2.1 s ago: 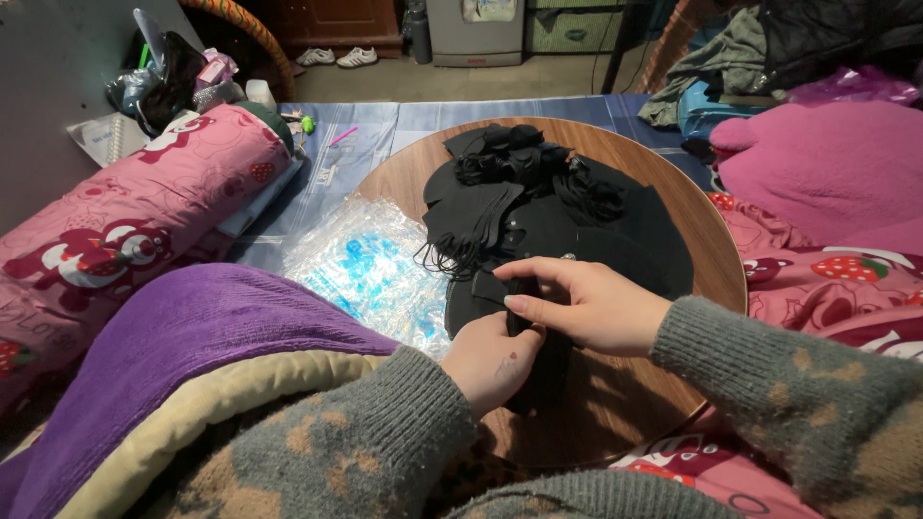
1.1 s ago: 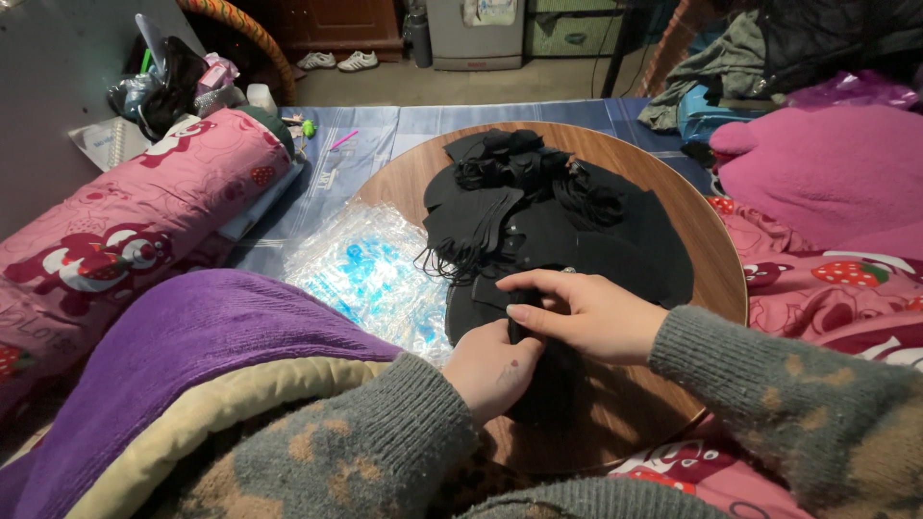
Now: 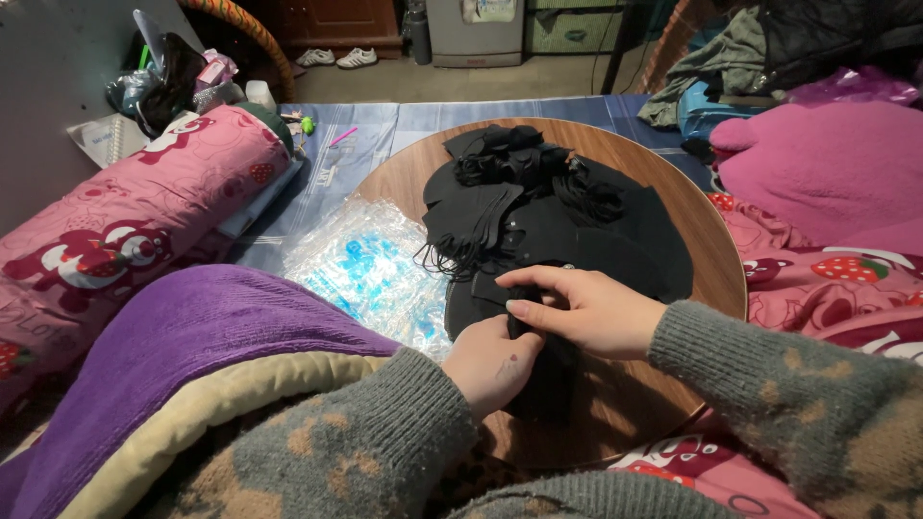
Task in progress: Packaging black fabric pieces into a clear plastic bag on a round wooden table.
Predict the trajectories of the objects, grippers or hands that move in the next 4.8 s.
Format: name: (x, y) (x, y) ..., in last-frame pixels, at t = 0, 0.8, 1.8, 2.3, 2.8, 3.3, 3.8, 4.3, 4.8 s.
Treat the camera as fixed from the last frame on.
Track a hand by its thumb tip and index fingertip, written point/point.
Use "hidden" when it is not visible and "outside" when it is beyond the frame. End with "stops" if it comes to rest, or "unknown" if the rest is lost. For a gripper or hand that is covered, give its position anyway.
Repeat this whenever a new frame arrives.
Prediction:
stack of black fabric masks: (538, 349) (540, 354) (542, 356) (542, 356) (544, 358) (545, 362) (547, 358) (551, 330) (562, 298)
left hand: (537, 338)/(535, 358) (537, 341)/(532, 360) (538, 342)/(531, 361) (539, 340)/(533, 358) (538, 339)/(534, 358) (535, 335)/(529, 359) (539, 328)/(531, 346) (540, 309)/(534, 302) (543, 265)/(556, 285)
right hand: (518, 307)/(505, 286) (513, 310)/(500, 292) (516, 310)/(505, 295) (514, 311)/(503, 295) (517, 311)/(506, 297) (518, 313)/(508, 302) (524, 309)/(513, 296) (529, 302)/(525, 261) (553, 248)/(548, 237)

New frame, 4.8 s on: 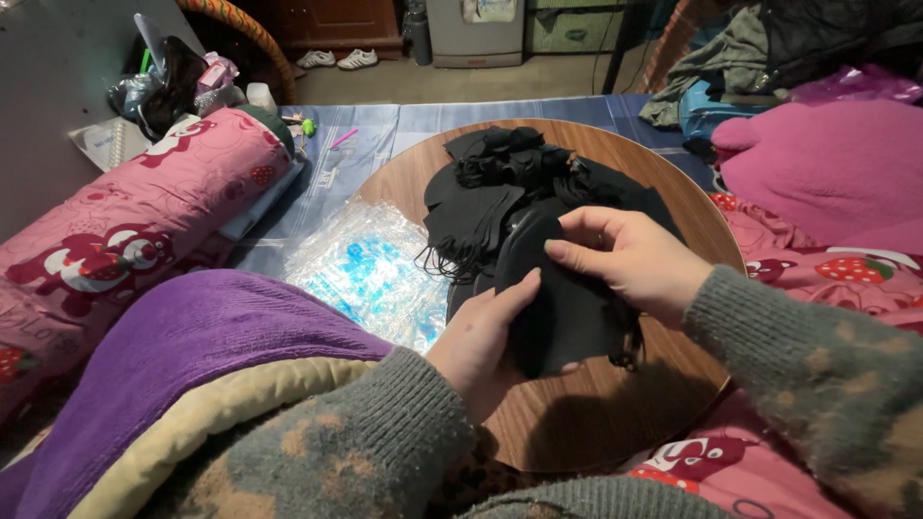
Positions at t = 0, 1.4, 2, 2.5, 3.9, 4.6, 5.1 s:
stack of black fabric masks: (560, 300) (540, 296) (525, 274) (531, 259) (535, 253) (529, 251) (496, 257)
left hand: (541, 268)/(553, 288) (548, 270)/(553, 288) (559, 303)/(547, 296) (547, 298)/(544, 272) (539, 304)/(526, 245) (549, 294)/(542, 266) (501, 247)/(507, 272)
right hand: (551, 250)/(546, 239) (529, 238)/(519, 194) (500, 255)/(524, 193) (521, 267)/(535, 176) (529, 272)/(532, 175) (523, 269)/(521, 186) (586, 198)/(594, 177)

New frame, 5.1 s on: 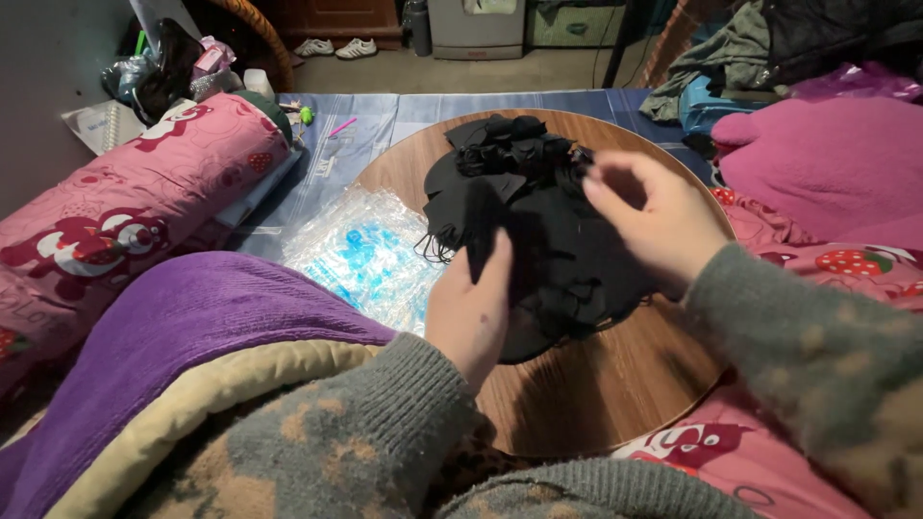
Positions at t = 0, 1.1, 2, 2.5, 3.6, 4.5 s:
stack of black fabric masks: (493, 245) (486, 251) (532, 276) (543, 278) (506, 274) (512, 285)
single black fabric mask: (613, 252) (584, 261) (564, 256) (553, 269) hidden hidden
left hand: (498, 235)/(504, 261) (493, 243)/(519, 271) (475, 213)/(551, 241) (539, 252)/(556, 264) (497, 237)/(505, 261) (510, 247)/(510, 271)
right hand: (586, 186)/(594, 165) (608, 235)/(594, 218) (574, 208)/(565, 191) (556, 226)/(547, 213) (617, 274)/(640, 248) (643, 214)/(658, 196)

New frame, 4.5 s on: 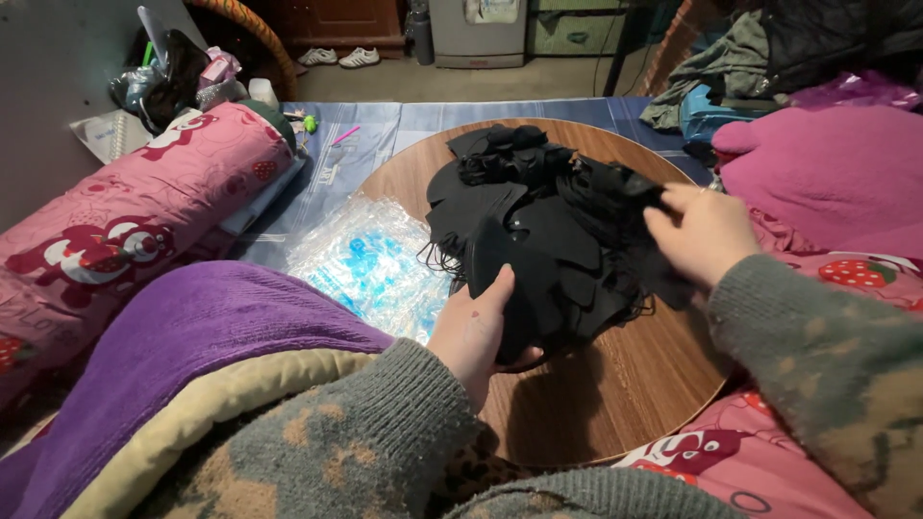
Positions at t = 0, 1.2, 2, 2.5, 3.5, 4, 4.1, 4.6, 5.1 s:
stack of black fabric masks: (516, 291) (551, 293) (551, 292) (550, 296) (557, 304) (577, 250) (574, 248) (570, 250) (568, 262)
single black fabric mask: (660, 248) (558, 278) (555, 287) hidden hidden hidden hidden hidden hidden
left hand: (514, 253)/(515, 278) (485, 230)/(564, 254) (549, 273)/(571, 294) (547, 285)/(556, 306) (562, 287)/(548, 323) (363, 262)/(360, 286) (376, 279)/(372, 293) (361, 280)/(357, 297) (390, 281)/(376, 297)
right hand: (646, 221)/(661, 203) (576, 258)/(602, 232) (567, 259)/(563, 211) (550, 267)/(535, 195) (545, 265)/(541, 276) (583, 199)/(586, 208) (577, 202)/(582, 211) (577, 210)/(584, 221) (573, 219)/(577, 229)

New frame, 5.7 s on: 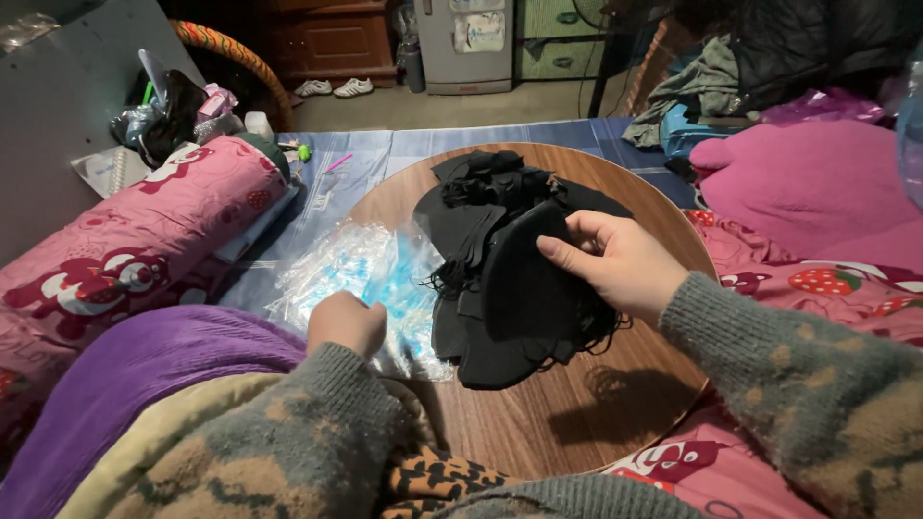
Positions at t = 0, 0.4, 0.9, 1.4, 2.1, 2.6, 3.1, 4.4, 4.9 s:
stack of black fabric masks: (538, 281) (540, 278) (533, 284) (536, 279) (539, 295) (559, 260) (517, 311) (564, 293) (548, 299)
clear plastic bag with blue print: (378, 285) (391, 283) (391, 283) (382, 273) (465, 258) (464, 229) (510, 253) (471, 247) (490, 244)
left hand: (379, 309)/(372, 334) (366, 308)/(344, 307) (367, 294)/(338, 289) (339, 241)/(347, 270) (421, 236)/(452, 223) (398, 226)/(425, 213) (482, 279)/(507, 273) (504, 285)/(523, 236) (511, 285)/(522, 238)
right hand: (543, 244)/(550, 252) (549, 243)/(556, 251) (547, 247)/(552, 253) (550, 243)/(556, 249) (540, 250)/(539, 256) (565, 236)/(570, 225) (516, 313)/(510, 298) (557, 246)/(547, 256) (539, 238)/(536, 247)

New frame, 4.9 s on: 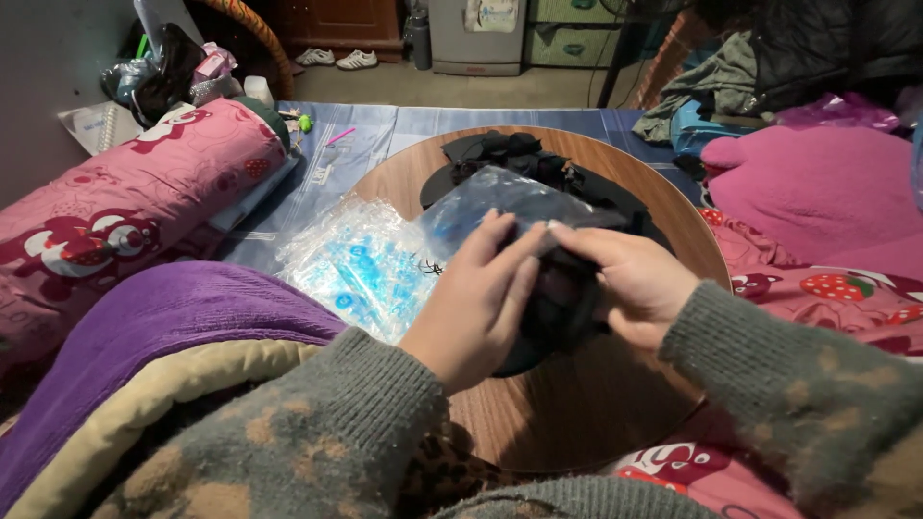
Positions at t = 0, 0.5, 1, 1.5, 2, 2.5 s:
stack of black fabric masks: (562, 288) (565, 293) (584, 305) (570, 306) (522, 227) (561, 244)
clear plastic bag with blue print: (508, 228) (526, 250) (554, 247) (562, 287) (518, 216) (553, 227)
left hand: (532, 271)/(545, 222) (583, 319)/(620, 279) (593, 335)/(611, 267) (519, 248)/(528, 262) (469, 224)/(483, 225) (532, 255)/(528, 268)
right hand: (558, 225)/(553, 234) (556, 240)/(549, 249) (564, 252)/(557, 242) (577, 266)/(565, 265) (550, 292)/(541, 256) (571, 234)/(577, 224)

